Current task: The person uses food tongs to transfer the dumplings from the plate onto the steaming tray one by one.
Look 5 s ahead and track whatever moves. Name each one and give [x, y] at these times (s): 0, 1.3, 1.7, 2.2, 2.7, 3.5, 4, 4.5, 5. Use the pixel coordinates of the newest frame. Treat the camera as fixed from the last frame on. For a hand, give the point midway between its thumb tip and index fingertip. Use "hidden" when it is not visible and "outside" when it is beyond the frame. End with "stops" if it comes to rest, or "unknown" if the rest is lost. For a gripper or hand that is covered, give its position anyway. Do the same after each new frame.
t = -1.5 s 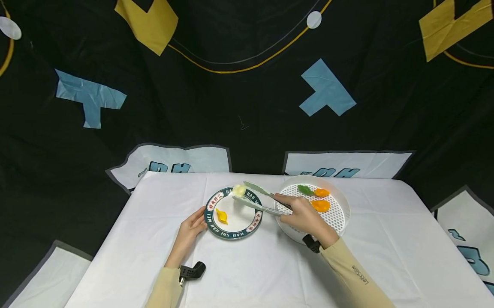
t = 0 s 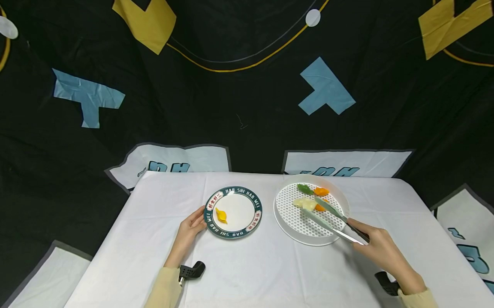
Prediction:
green-tipped metal food tongs: [336, 222] [341, 223] [314, 219] [277, 224] [252, 224] [240, 223] [241, 223] [260, 209] [292, 204]
pale cream dumpling: [309, 205] [315, 216] stops
yellow dumpling: [221, 216] [221, 216] [221, 216] [221, 216] [221, 216] [221, 216] [221, 213] [236, 196] [269, 188]
right hand: [343, 229] [346, 231] [322, 227] [286, 229] [258, 227] [246, 226] [248, 224] [267, 214] [299, 211]

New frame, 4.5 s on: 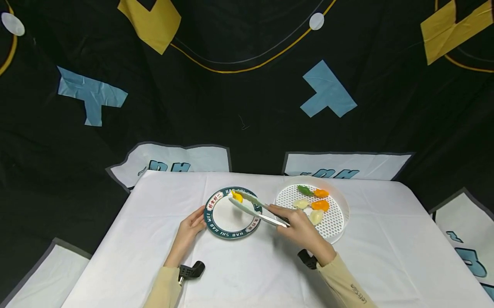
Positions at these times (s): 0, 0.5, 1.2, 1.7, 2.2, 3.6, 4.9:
green-tipped metal food tongs: [260, 210] [292, 205] [313, 208] [316, 214] [314, 218] [276, 216] hidden
yellow dumpling: [237, 197] [270, 189] [291, 190] [294, 198] [293, 204] [290, 209] [290, 209]
right hand: [268, 215] [300, 212] [320, 216] [321, 221] [320, 224] [283, 223] unknown

